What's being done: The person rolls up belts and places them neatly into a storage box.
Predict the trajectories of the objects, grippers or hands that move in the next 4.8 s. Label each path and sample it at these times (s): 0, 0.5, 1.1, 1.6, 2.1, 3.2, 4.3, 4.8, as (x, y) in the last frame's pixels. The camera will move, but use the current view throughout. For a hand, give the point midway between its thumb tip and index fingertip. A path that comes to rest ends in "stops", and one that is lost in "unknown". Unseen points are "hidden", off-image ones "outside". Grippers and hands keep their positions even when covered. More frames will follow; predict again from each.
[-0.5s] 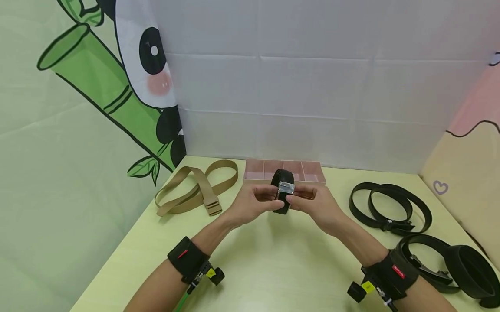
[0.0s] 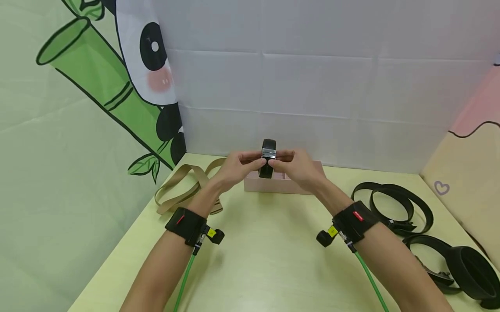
black belt with silver buckle: (268, 158) (255, 156) (256, 160) (256, 163) stops
black belt with gunmetal buckle: (455, 270) (455, 270) (455, 270) (455, 270) (455, 270) (455, 270) (438, 264) (375, 249)
left hand: (257, 159) (246, 158) (245, 162) (246, 162) (246, 167) (318, 202) (403, 273) (337, 259)
right hand: (263, 160) (250, 158) (249, 165) (248, 170) (247, 175) (356, 211) unknown

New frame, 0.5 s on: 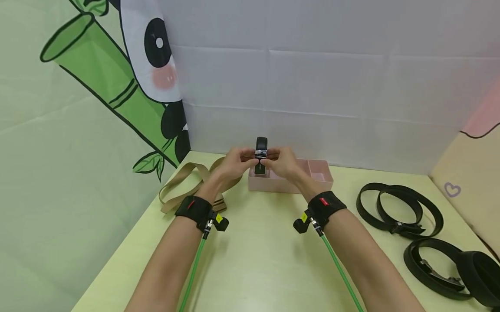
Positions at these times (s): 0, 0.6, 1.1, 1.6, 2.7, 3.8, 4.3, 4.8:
black belt with silver buckle: (261, 155) (261, 159) (261, 163) stops
black belt with gunmetal buckle: (457, 271) (457, 271) (457, 271) (457, 271) (457, 271) (452, 271) (386, 254) (319, 241)
left hand: (251, 157) (251, 161) (251, 161) (251, 166) (325, 203) (412, 277) (344, 262) (271, 242)
right hand: (255, 158) (254, 164) (253, 169) (252, 174) (364, 213) unknown

